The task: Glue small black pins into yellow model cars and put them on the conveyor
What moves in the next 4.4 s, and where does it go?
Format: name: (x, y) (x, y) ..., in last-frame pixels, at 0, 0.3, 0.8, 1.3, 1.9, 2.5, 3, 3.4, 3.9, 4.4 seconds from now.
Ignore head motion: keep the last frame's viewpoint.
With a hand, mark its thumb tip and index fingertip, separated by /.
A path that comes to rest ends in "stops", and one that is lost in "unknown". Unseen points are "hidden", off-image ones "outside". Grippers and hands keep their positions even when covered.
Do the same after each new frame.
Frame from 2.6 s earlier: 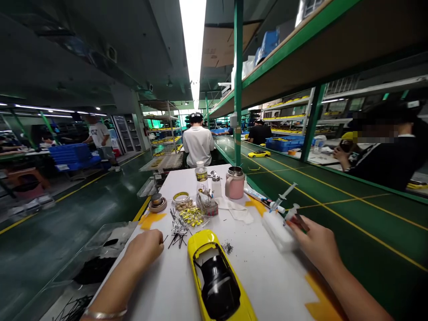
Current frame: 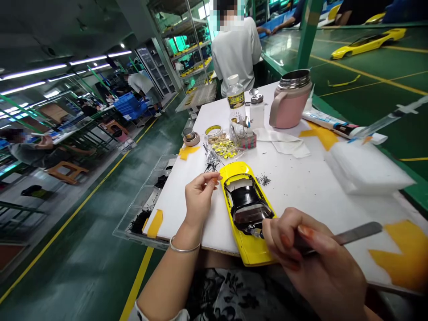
metal tweezers: (344, 238) (336, 235) (336, 234) (405, 227) (376, 212) (335, 208) (406, 173) (369, 182) (361, 183) (365, 188)
glue syringe with purple tip: (269, 234) (267, 234) (267, 235) (310, 230) (300, 226) (292, 220) (326, 190) (313, 195) (308, 196) (307, 197)
right hand: (297, 221)/(291, 250) (294, 221)/(290, 251) (296, 219)/(294, 250) (350, 209)/(347, 240) (319, 202)/(317, 232) (285, 208)/(294, 241) (369, 163)/(366, 189) (336, 172)/(332, 195) (332, 173)/(325, 196) (327, 181)/(320, 209)

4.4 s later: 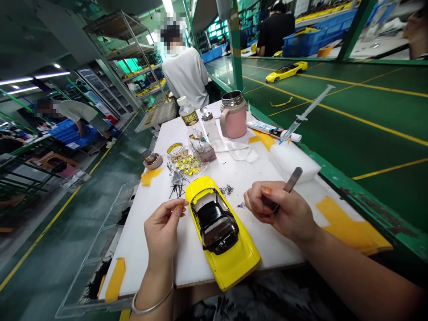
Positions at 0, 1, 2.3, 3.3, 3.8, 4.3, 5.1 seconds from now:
metal tweezers: (288, 187) (406, 214) (257, 242) (245, 246) (252, 235) (258, 254) (291, 210)
glue syringe with purple tip: (257, 202) (305, 143) stops
left hand: (183, 203)/(183, 200) (203, 266)/(211, 262) (192, 249)/(183, 233) (211, 246)/(189, 211) (212, 245)/(192, 211) (212, 247)/(193, 212) (206, 240)/(191, 213)
right hand: (263, 188)/(266, 212) (312, 225)/(303, 233) (239, 239)/(235, 245) (238, 236)/(234, 243) (246, 230)/(238, 231) (245, 241)/(234, 239) (271, 200)/(264, 209)

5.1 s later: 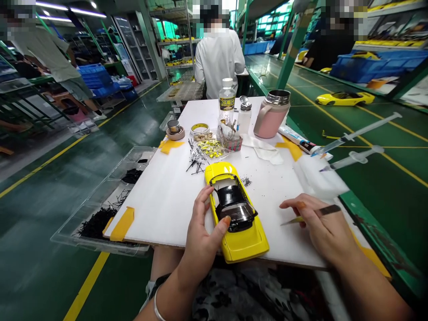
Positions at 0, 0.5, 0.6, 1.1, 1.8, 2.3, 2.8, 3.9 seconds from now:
metal tweezers: (313, 215) (292, 176) (279, 169) (274, 172) stops
left hand: (224, 215)/(212, 189) (225, 222)/(218, 196) (223, 222)/(217, 198) (214, 222)/(214, 208) (215, 222)/(217, 211) stops
right hand: (297, 201)/(281, 208) (266, 182)/(268, 182) (259, 175)/(261, 176) stops

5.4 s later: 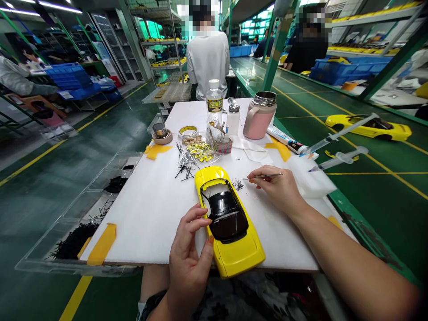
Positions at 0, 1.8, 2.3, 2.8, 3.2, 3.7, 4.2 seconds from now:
metal tweezers: (265, 176) hidden hidden (252, 205) (261, 223) (260, 222) (257, 224)
left hand: (207, 236)/(209, 225) (188, 199)/(189, 192) (189, 200)/(190, 192) (192, 202)/(190, 193) (194, 202)/(190, 194) stops

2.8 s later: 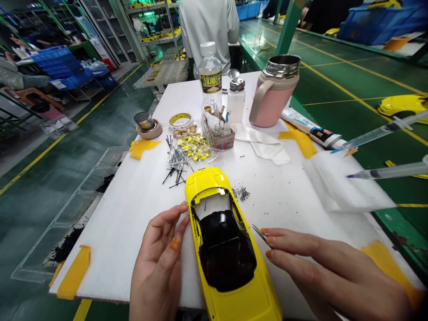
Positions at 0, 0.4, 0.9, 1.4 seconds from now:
metal tweezers: (262, 235) (275, 265) (274, 258) (268, 262)
right hand: (295, 266)/(265, 254) (282, 245)/(254, 226) (284, 248)/(252, 227) (285, 254)/(249, 233)

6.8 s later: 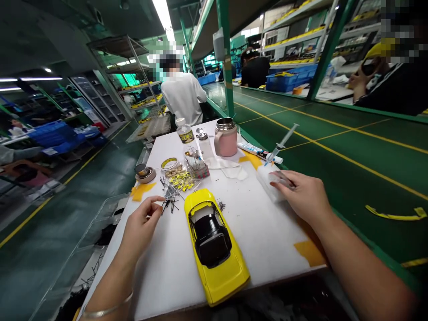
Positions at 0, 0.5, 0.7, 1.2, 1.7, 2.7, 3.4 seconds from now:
metal tweezers: (284, 180) (286, 185) (288, 188) (297, 190) (331, 194) (253, 244) (271, 236)
glue syringe with purple tip: (269, 181) (270, 182) (270, 183) (279, 199) (294, 209) (220, 257) (232, 251)
left hand: (163, 207)/(165, 205) (210, 255)/(217, 232) (214, 254)/(227, 235) (208, 251)/(220, 229) (209, 246)/(216, 224) (181, 214)/(186, 208) (180, 215)/(186, 209)

